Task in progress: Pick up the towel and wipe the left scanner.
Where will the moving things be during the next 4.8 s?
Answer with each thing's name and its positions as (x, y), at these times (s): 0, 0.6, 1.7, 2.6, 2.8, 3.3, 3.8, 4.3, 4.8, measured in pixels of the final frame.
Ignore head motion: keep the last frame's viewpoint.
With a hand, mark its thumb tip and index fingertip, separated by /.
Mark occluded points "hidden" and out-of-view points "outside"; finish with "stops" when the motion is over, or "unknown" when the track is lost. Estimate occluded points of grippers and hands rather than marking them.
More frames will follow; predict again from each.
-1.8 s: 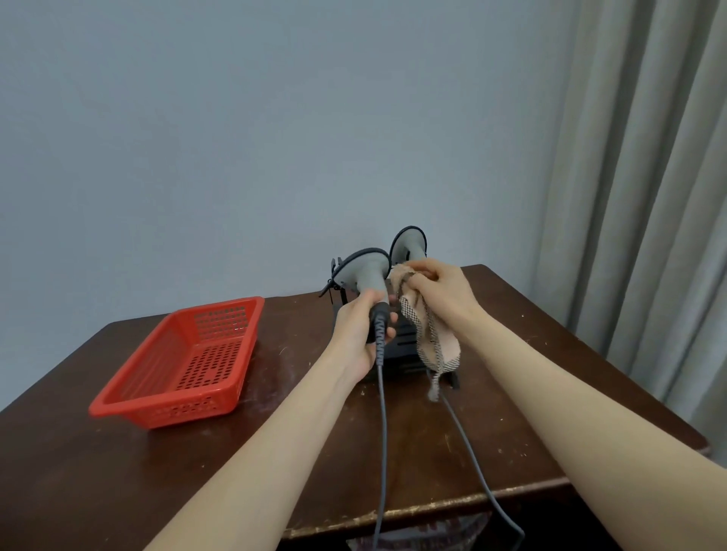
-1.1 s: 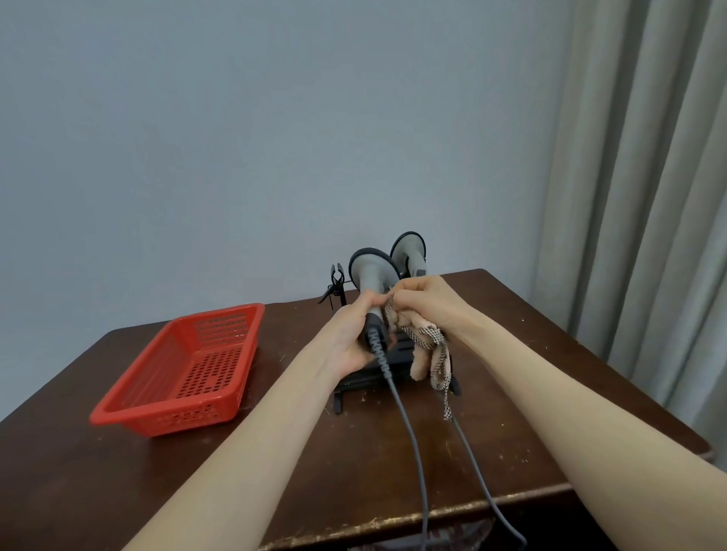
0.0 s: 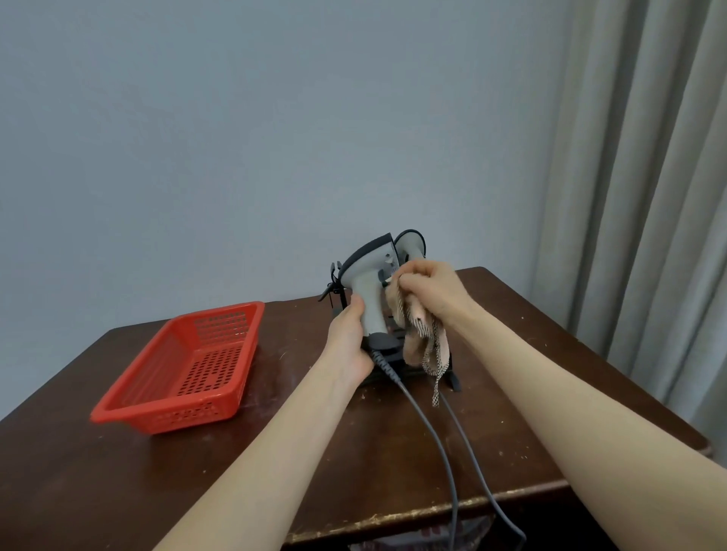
grey corded barcode scanner: (368, 286) (359, 285) (353, 275) (353, 286) (356, 284) (361, 285) (360, 292) (353, 291) (361, 289)
beige towel with checkered trim: (421, 329) (415, 348) (409, 370) (400, 324) (402, 336) (402, 328) (407, 340) (412, 351) (406, 338)
left hand: (360, 295)/(382, 301) (354, 298)/(373, 306) (356, 275)/(374, 292) (352, 287)/(382, 299) (354, 286)/(384, 294) (365, 289)/(391, 295) (358, 293)/(385, 304) (350, 290)/(373, 304) (361, 294)/(385, 303)
right hand: (400, 286)/(391, 282) (391, 327)/(380, 327) (387, 337)/(378, 340) (388, 282)/(374, 277) (375, 294)/(366, 292) (379, 287)/(369, 274) (395, 296)/(379, 284) (395, 307)/(381, 307) (385, 290)/(376, 280)

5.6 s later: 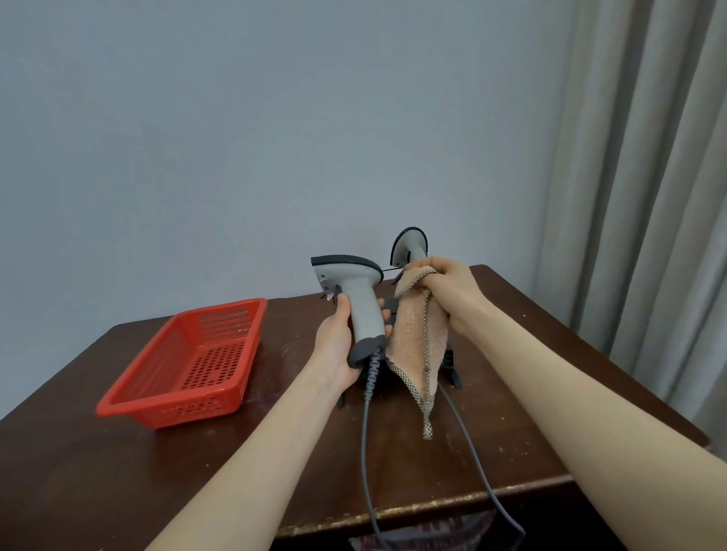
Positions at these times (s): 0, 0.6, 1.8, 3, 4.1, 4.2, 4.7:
grey corded barcode scanner: (359, 295) (367, 295) (367, 291) (355, 305) (363, 308) stops
beige towel with checkered trim: (418, 335) (415, 349) (403, 351) (405, 311) (417, 329) stops
left hand: (346, 295)/(379, 306) (353, 294)/(380, 304) (381, 283)/(386, 306) (340, 291)/(375, 318) (357, 296)/(382, 323) (358, 296)/(383, 325) (364, 295)/(386, 324)
right hand: (409, 280)/(402, 272) (398, 304)/(384, 303) (400, 296)/(395, 289) (402, 251)/(395, 243) (391, 258)/(400, 259) (382, 255)/(386, 257) (395, 261)/(406, 261)

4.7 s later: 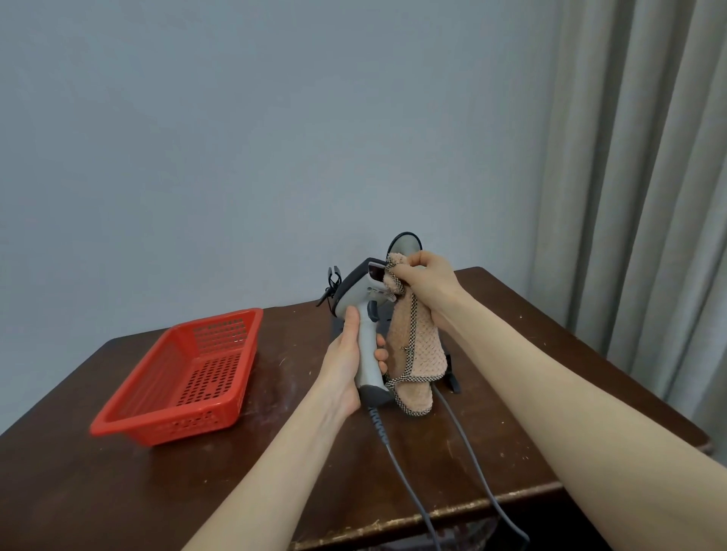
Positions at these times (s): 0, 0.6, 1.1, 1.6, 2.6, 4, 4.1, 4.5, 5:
beige towel with checkered trim: (413, 337) (411, 337) (418, 337) (414, 337) (407, 339) stops
right hand: (389, 268)/(400, 268) (375, 279)/(390, 275) (399, 265)/(406, 269) (379, 267)/(374, 268) (389, 275)/(381, 262) (387, 279)/(375, 267) (383, 277)/(378, 275) (363, 277)/(362, 281) (381, 277)/(360, 266)

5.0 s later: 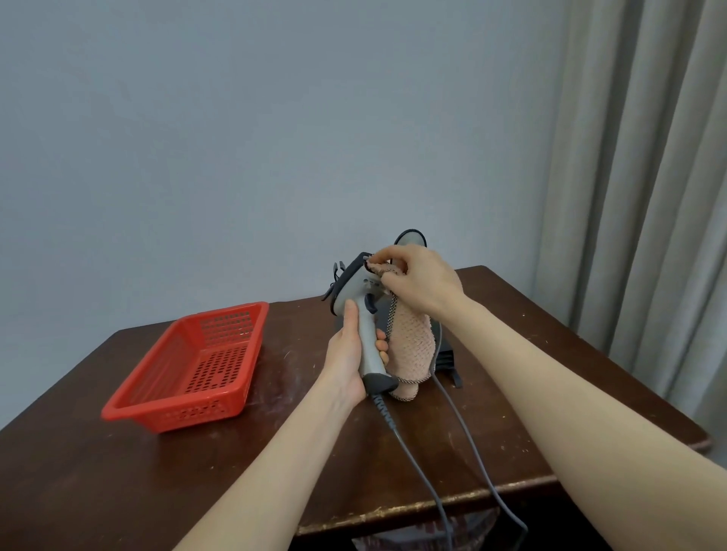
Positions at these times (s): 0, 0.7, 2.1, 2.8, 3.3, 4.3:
right hand: (387, 271)/(366, 261) (380, 275)/(371, 274) (402, 262)/(398, 260) (397, 262)/(397, 261) (409, 264)/(410, 263) (395, 287)/(386, 289)

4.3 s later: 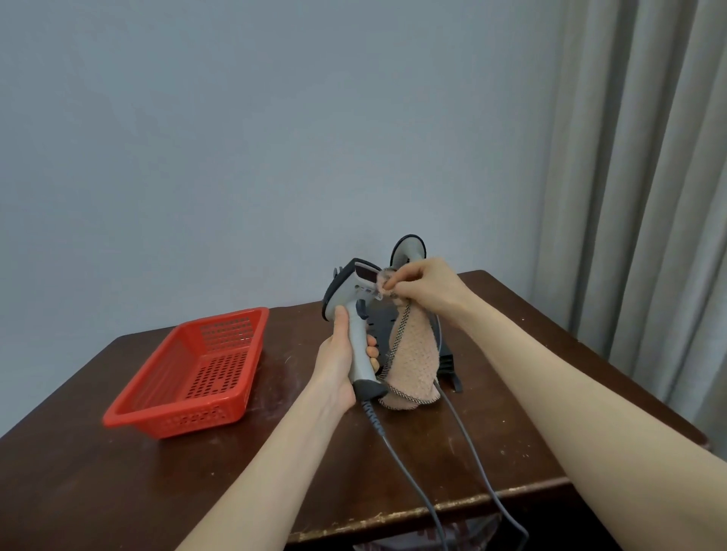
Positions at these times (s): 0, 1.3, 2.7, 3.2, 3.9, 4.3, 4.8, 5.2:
grey corded barcode scanner: (354, 315) (358, 319) (361, 320) (358, 315) (360, 301) (356, 303) (347, 283) (357, 270)
beige towel with checkered trim: (412, 347) (410, 349) (414, 354) (415, 338) (407, 353) (408, 382) (413, 332) (471, 293)
left hand: (347, 305)/(375, 327) (353, 310)/(378, 334) (354, 310)/(379, 334) (352, 306)/(371, 329) (370, 317)/(379, 314) (328, 288)/(374, 298) (346, 280)/(358, 286) (363, 281)/(368, 271)
right hand: (394, 292)/(385, 294) (385, 285)/(382, 286) (398, 286)/(393, 290) (413, 268)/(404, 271) (375, 300)/(359, 304) (378, 333)/(366, 339) (397, 265)/(385, 265) (482, 223)/(482, 223)

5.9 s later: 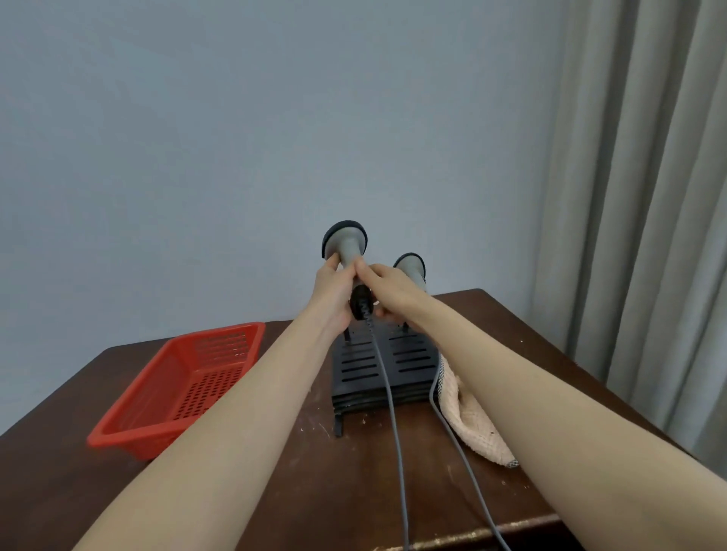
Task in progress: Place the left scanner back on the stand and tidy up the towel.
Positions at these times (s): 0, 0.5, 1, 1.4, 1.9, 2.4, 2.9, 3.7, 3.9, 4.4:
grey corded barcode scanner: (351, 256) (351, 248) (342, 260) (335, 267) (333, 274) (332, 283) (335, 283) (330, 286) stops
left hand: (361, 263)/(357, 257) (347, 309)/(310, 287) (349, 320)/(338, 318) (346, 318)/(337, 318) (343, 322)/(338, 318) (338, 325)/(338, 318) (340, 323)/(338, 316) (333, 321)/(328, 303) (327, 312)/(330, 309) (311, 311)/(310, 293)
right hand: (355, 257)/(352, 283) (347, 255)/(352, 270) (346, 265)/(358, 279) (342, 273)/(355, 284) (335, 278)/(343, 291) (337, 284)/(342, 298) (338, 285)/(343, 299) (330, 282)/(334, 296) (329, 285)/(336, 308) (339, 280)/(351, 296)

